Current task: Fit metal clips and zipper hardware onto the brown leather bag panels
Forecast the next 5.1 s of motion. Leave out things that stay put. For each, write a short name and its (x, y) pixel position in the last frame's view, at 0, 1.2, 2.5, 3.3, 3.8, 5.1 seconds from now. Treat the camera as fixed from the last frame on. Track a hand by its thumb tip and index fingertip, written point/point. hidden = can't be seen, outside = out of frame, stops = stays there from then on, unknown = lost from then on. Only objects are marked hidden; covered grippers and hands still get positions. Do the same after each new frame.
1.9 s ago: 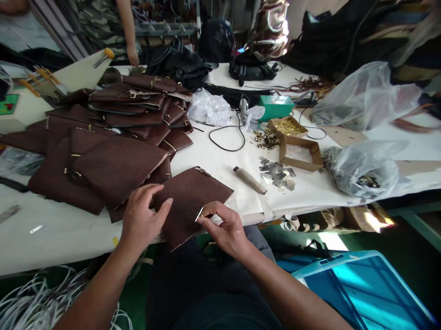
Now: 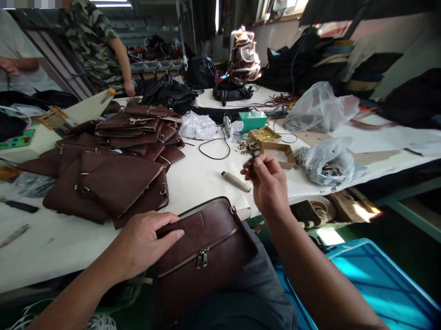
brown leather zippered pouch: (200, 257) (189, 236) (183, 260) (189, 259) (189, 260) (183, 258)
gold metal clasp: (252, 163) (194, 227) (196, 238) (199, 236) (198, 237) (186, 233)
left hand: (183, 228)/(182, 226) (180, 231)/(185, 222) (183, 242)/(185, 233) (189, 239)/(189, 235) (188, 241)/(191, 232) (184, 232)/(185, 228)
right hand: (251, 161)/(252, 169) (192, 230)/(197, 236) (190, 244)/(197, 240) (191, 240)/(199, 239) (188, 242)/(199, 240) (189, 227)/(191, 218)

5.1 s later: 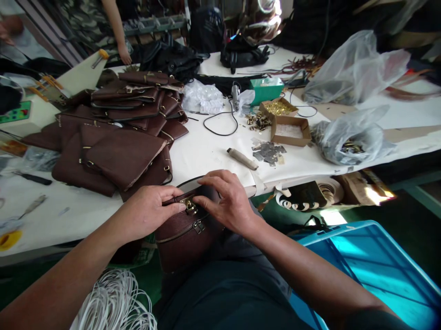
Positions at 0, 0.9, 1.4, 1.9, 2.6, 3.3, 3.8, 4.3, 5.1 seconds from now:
brown leather zippered pouch: (187, 229) (183, 239) (191, 235) (177, 223) (175, 210) (189, 190) (185, 192) stops
gold metal clasp: (189, 206) (184, 207) (184, 202) (171, 206) hidden hidden hidden hidden hidden
small silver backing plate: hidden hidden hidden hidden hidden hidden hidden (255, 150) (211, 200)
left hand: (187, 206)/(189, 202) (182, 211)/(187, 201) (180, 206)/(182, 196) unknown
right hand: (193, 201)/(195, 192) (183, 212)/(192, 214) (182, 209)/(191, 204) (166, 217)/(176, 211) (200, 210)/(200, 210) (220, 198)/(223, 207) (264, 158)/(263, 156) (255, 154)/(257, 154) (212, 199)/(217, 197)

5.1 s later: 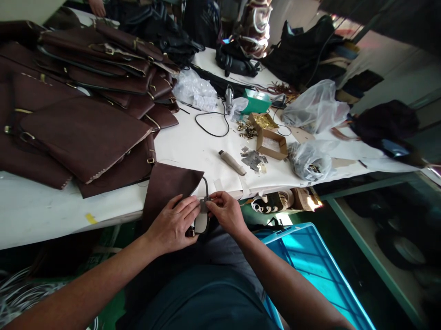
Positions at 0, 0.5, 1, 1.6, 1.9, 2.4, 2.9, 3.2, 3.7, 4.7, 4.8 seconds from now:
brown leather zippered pouch: (171, 192) (170, 193) (171, 191) (173, 191) (174, 190) (171, 190) (171, 191) (171, 191) (170, 191) (221, 250) (225, 253)
small silver backing plate: (205, 203) (204, 204) (205, 204) (204, 206) (204, 205) (203, 205) (202, 206) (201, 207) (201, 209) (223, 220) (221, 223)
tape-wrapped hand tool: (232, 163) (232, 163) (232, 163) (232, 163) (231, 159) (230, 172) (214, 184) (212, 195) (216, 198) (237, 203) (234, 201)
left hand: (198, 231)/(203, 209) (198, 231)/(204, 209) (198, 230)/(206, 209) (199, 231)/(206, 213) (200, 228)/(207, 213) (202, 231)/(206, 212) (201, 230)/(206, 211) (201, 229)/(206, 213) (199, 227)/(205, 213) (217, 247)/(218, 235) (214, 237)/(210, 231)
right hand: (206, 202)/(210, 200) (206, 202)/(210, 200) (206, 199)/(211, 199) (252, 157)/(256, 150) (226, 165)/(231, 156) (238, 160)/(229, 159) (212, 165)/(216, 179) (205, 180)/(211, 194) (202, 189)/(208, 201) (238, 226)/(233, 222) (240, 224)/(235, 220)

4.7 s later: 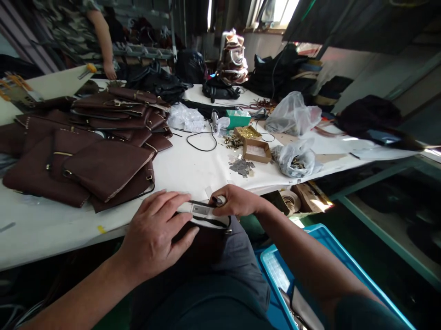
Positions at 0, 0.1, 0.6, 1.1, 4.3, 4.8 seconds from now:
brown leather zippered pouch: (200, 234) (203, 236) (202, 217) (195, 220) hidden (196, 206)
small silver backing plate: (201, 210) (199, 213) (187, 212) (184, 211) hidden (187, 184)
tape-wrapped hand tool: (218, 200) (215, 198) (193, 178) (182, 191) (206, 179) (206, 179)
left hand: (193, 228)/(194, 220) (191, 221)/(189, 218) (194, 225)/(189, 219) (189, 212)/(180, 216) unknown
right hand: (215, 215)/(213, 213) (216, 213)/(213, 211) (182, 163)/(189, 175) (185, 175)/(191, 188) (264, 193)/(260, 198) unknown

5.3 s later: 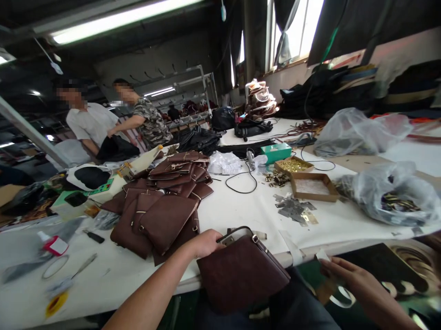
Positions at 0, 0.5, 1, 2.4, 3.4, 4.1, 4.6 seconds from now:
brown leather zippered pouch: (241, 273) (238, 270) (233, 285) (233, 298) (229, 301) stops
strip of tape on tan backing paper: (325, 275) (327, 278) (244, 258) (306, 287) (306, 288) (302, 283) (309, 296)
left hand: (232, 251)/(224, 253) (231, 251)/(232, 240) (232, 263)/(238, 255) (244, 275)/(244, 265) (237, 272)/(235, 269) stops
right hand: (322, 256)/(325, 264) (316, 256)/(320, 263) (239, 259)/(240, 262) (243, 269)/(247, 271) (243, 271)/(246, 272) (247, 268)/(246, 270) (253, 270)/(255, 269)

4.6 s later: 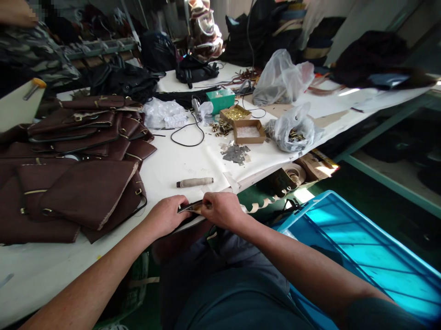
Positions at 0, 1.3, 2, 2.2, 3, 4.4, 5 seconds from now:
brown leather zippered pouch: (183, 237) hidden (199, 236) (205, 237) (220, 234) outside hidden
strip of tape on tan backing paper: (243, 209) (277, 207) (257, 211) (273, 213) (265, 234) hidden (261, 208)
right hand: (203, 207)/(205, 205) (269, 178)/(269, 186) (253, 197)/(249, 201) (244, 217)/(238, 205) (252, 218)/(258, 217) unknown

